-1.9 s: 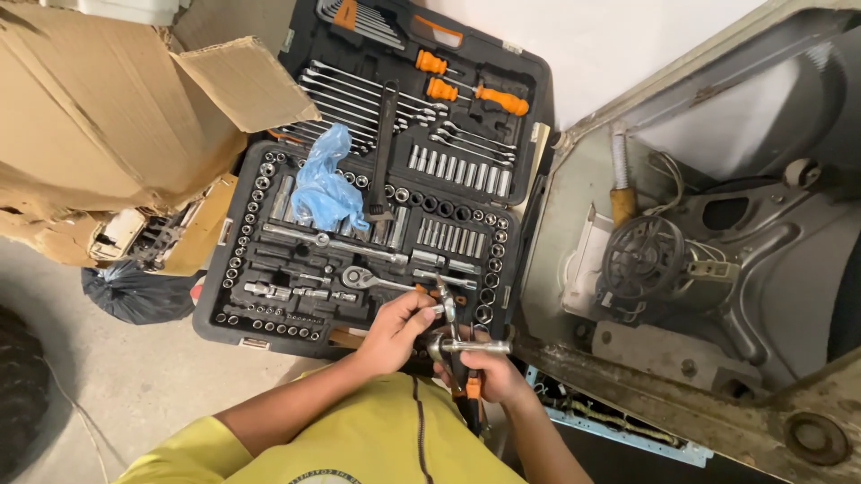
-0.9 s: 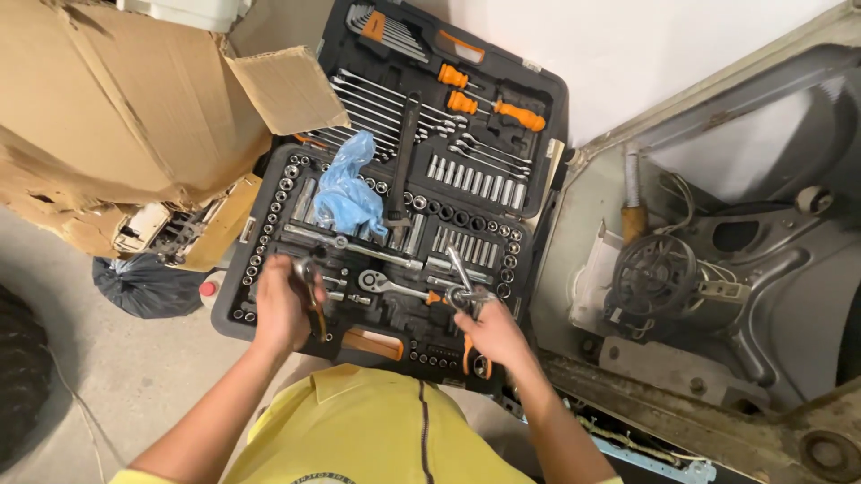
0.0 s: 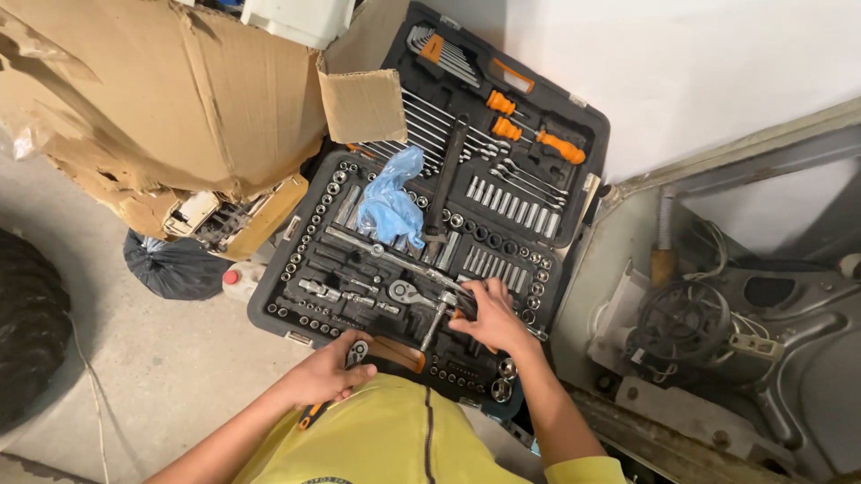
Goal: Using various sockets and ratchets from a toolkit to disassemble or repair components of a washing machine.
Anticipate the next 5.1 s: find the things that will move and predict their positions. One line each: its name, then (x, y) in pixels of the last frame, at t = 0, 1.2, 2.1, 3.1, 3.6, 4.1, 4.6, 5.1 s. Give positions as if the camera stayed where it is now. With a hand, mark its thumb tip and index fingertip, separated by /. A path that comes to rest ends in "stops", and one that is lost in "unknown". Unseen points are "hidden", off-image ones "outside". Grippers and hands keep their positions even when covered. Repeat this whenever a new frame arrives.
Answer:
small ratchet with orange and black handle: (335, 384) hidden hidden hidden hidden (195, 370) (211, 351) (220, 351)
long thin chrome extension bar: hidden (453, 379) (433, 409) (451, 381) (494, 373) (499, 376) (506, 385) (503, 382)
small chrome socket: hidden (423, 392) (421, 413) (421, 386) (187, 340) (264, 325) (275, 320) (290, 295)
small chrome socket: hidden hidden hidden (371, 392) (158, 370) hidden hidden hidden
left hand: (376, 370)/(372, 345) (416, 411)/(415, 395) (420, 430)/(423, 407) (411, 397)/(410, 378) (198, 345)/(182, 340) (268, 327)/(260, 321) (286, 318)/(279, 315) (295, 308)/(291, 299)
right hand: (456, 322)/(465, 285) (456, 380)/(457, 368) (432, 415)/(437, 416) (436, 389)/(431, 387) (479, 384)/(472, 371) (483, 387)/(477, 373) (491, 396)/(485, 385) (492, 394)/(484, 378)

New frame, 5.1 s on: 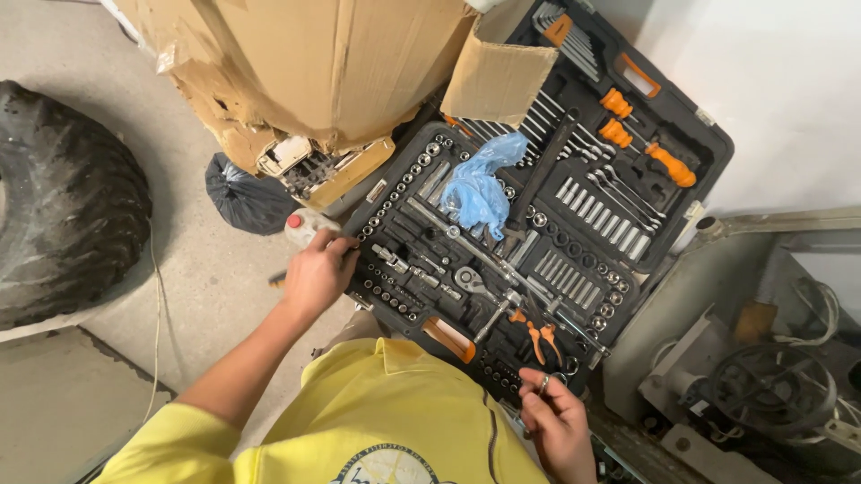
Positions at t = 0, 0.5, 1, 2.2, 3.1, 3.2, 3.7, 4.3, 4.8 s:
small ratchet with orange and black handle: (281, 280) (426, 352) hidden (310, 284) (311, 286) (311, 286) (311, 289) (326, 267) (371, 334)
long thin chrome extension bar: (543, 384) (490, 353) (457, 321) (412, 255) (414, 253) (413, 252) (410, 246) (417, 240) (411, 227)
small chrome socket: hidden (432, 348) hidden hidden hidden hidden hidden hidden (375, 329)
left hand: (357, 257)/(355, 247) (455, 372)/(451, 351) (428, 353)/(427, 333) (394, 294)/(401, 244) (397, 290)/(401, 243) (397, 289)/(402, 242) (399, 288)/(396, 237) (410, 261)/(402, 225) (388, 344)/(388, 333)
right hand: (529, 393)/(523, 374) (503, 353)/(498, 338) (450, 327)/(440, 320) (439, 282)/(440, 268) (444, 281)/(437, 271) (441, 278)/(437, 269) (424, 258)/(422, 248) (429, 259)/(425, 243) (425, 344)/(421, 328)

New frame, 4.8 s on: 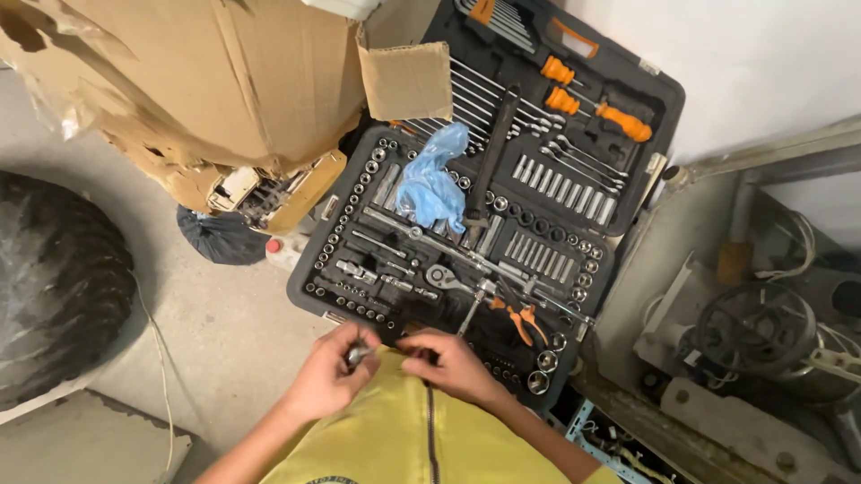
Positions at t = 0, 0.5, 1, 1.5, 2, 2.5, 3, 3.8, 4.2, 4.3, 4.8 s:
small ratchet with orange and black handle: (354, 358) (392, 364) (398, 378) (491, 359) (480, 333) (474, 332) (477, 333) (482, 334) stops
small chrome socket: (358, 352) (379, 343) (398, 378) (350, 324) (395, 340) (437, 355) (419, 367) (309, 349) (282, 295) (271, 297) (314, 280)
left hand: (373, 364)/(371, 353) (381, 356)/(381, 322) (397, 392)/(398, 367) (382, 336)/(385, 329) (436, 357)/(469, 334) (434, 364)/(430, 353) (410, 376)/(407, 362) (313, 356)/(310, 349) (292, 294)/(280, 291) (278, 294)/(265, 294) (316, 291)/(312, 286)
right hand: (411, 356)/(406, 341) (401, 368)/(390, 361) (410, 376)/(402, 378) (507, 352)/(478, 350) (493, 343)/(494, 328) (505, 358)/(479, 336) (503, 354)/(477, 337) (509, 357)/(481, 338) stops

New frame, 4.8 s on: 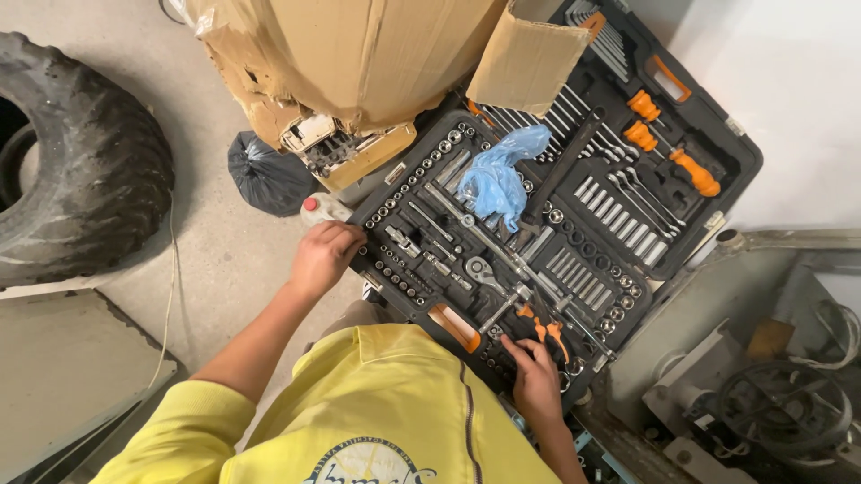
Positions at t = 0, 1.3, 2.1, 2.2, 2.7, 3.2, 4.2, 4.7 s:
medium ratchet with orange and black handle: (535, 313) (535, 313) (535, 313) (535, 313) (535, 313) (535, 313) (532, 307) (502, 362)
orange-handled pliers: (549, 333) (550, 329) (643, 255) (652, 220) (691, 153) (684, 152) (691, 181) (691, 181)
thick chrome extension bar: (502, 309) (502, 309) (502, 309) (502, 309) (502, 309) (502, 309) (502, 309) (477, 342)
left hand: (359, 245)/(358, 239) (442, 292)/(443, 286) (458, 258)/(459, 250) (444, 223)/(442, 213) (410, 192)/(395, 153) (414, 194)/(393, 150) (411, 204)/(389, 159) (475, 349)/(484, 320)
right hand: (521, 361)/(505, 338) (545, 344)/(570, 326) (643, 259)/(630, 245) (635, 215)/(633, 216) (670, 167)/(693, 142) (675, 161)/(682, 147) (532, 309)/(544, 295) (496, 368)/(504, 355)

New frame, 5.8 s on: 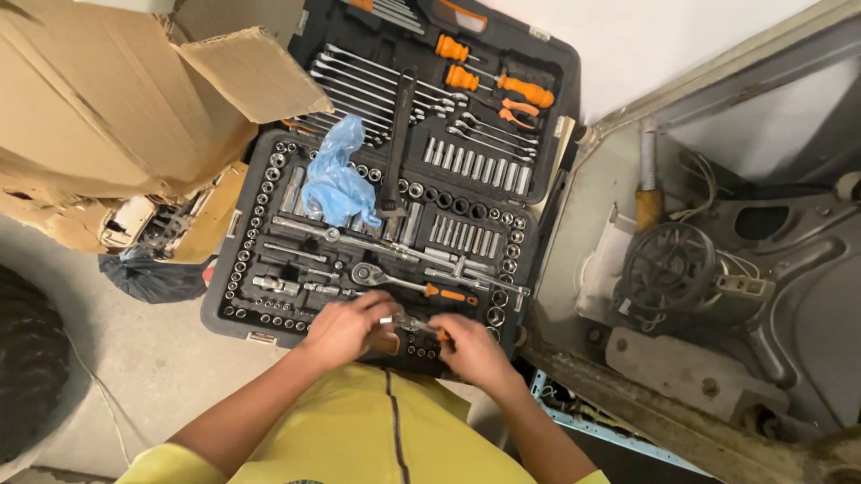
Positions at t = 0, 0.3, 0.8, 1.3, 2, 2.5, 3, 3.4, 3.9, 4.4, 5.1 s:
medium ratchet with orange and black handle: (430, 329) (423, 310) (429, 313) (416, 314) stops
thick chrome extension bar: (390, 320) (394, 324) (400, 331) (408, 339) (443, 368) (438, 391) (474, 363) (475, 332) (484, 331) (492, 334) (455, 290)
deep chrome socket: hidden hidden hidden (384, 343) (368, 344) (401, 351) (355, 354) (301, 367) (281, 345) (278, 333) (329, 165)
left hand: (387, 338)/(394, 311) (388, 321)/(393, 300) (390, 325)/(400, 298) (399, 356)/(402, 328) (353, 363)/(377, 322) (361, 369)/(369, 347) (337, 374)/(339, 358) (294, 379)/(287, 370) (268, 357)/(258, 348) (268, 342)/(253, 328) (326, 171)/(323, 155)
right hand: (439, 349)/(431, 330) (445, 326)/(438, 318) (435, 334)/(438, 312) (415, 346)/(408, 334) (431, 330)/(429, 337) (398, 368)/(391, 378) (439, 326)/(429, 327) (466, 331)/(466, 302) (467, 327)/(470, 302) (466, 318)/(465, 302) (359, 231)/(361, 174)

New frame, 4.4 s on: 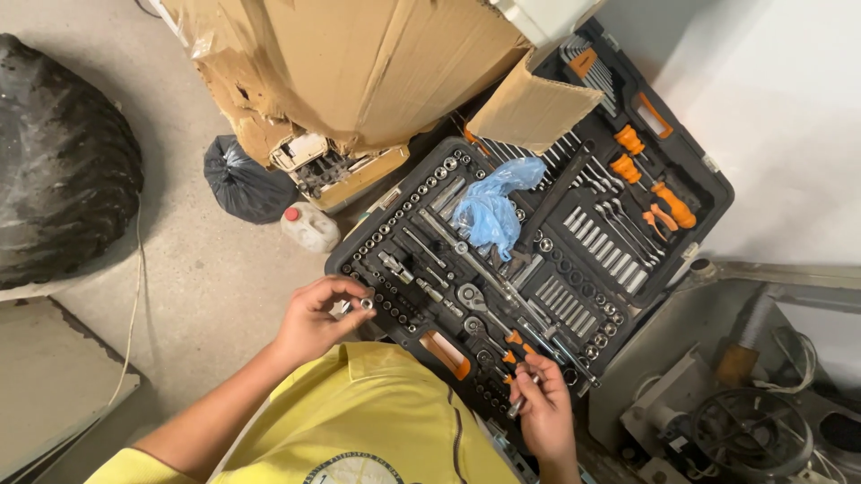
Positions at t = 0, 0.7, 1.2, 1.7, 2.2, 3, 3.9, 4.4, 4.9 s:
thick chrome extension bar: (523, 397) (517, 341) (512, 300) (454, 361) (435, 371) (475, 346) (403, 261) stops
deep chrome socket: (366, 304) (468, 178) hidden hidden hidden hidden hidden hidden hidden
left hand: (369, 312)/(364, 294) (469, 186)/(476, 172) (461, 212)/(462, 205) (437, 351)/(438, 340) (412, 367)/(414, 357) (453, 345)/(453, 335) (384, 255)/(389, 245) (387, 256)/(387, 234) (391, 245)/(376, 196)
right hand: (523, 376)/(526, 360) (472, 252)/(498, 205) (513, 302)/(530, 278) (455, 372)/(461, 361) (433, 384)/(442, 366) (479, 355)/(489, 342) (410, 282)/(411, 270) (411, 286)/(411, 276) (427, 274)/(433, 261)

